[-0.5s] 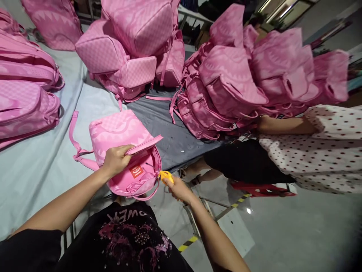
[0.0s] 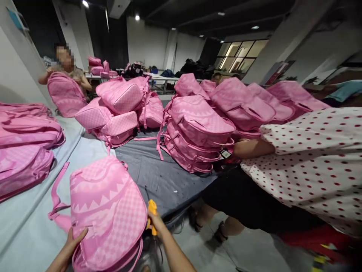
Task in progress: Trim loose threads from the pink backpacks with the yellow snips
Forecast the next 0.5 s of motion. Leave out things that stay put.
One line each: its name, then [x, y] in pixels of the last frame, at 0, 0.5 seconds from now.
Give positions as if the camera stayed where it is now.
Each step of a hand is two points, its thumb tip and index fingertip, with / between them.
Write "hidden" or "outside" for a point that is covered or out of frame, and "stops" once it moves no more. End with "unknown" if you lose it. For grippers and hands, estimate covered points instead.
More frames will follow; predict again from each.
pink patterned backpack: [106, 212] [140, 177]
yellow thread snips: [152, 212] [182, 176]
left hand: [86, 225]/[79, 211] [119, 182]/[117, 175]
right hand: [145, 208]/[148, 211] [176, 174]/[177, 168]

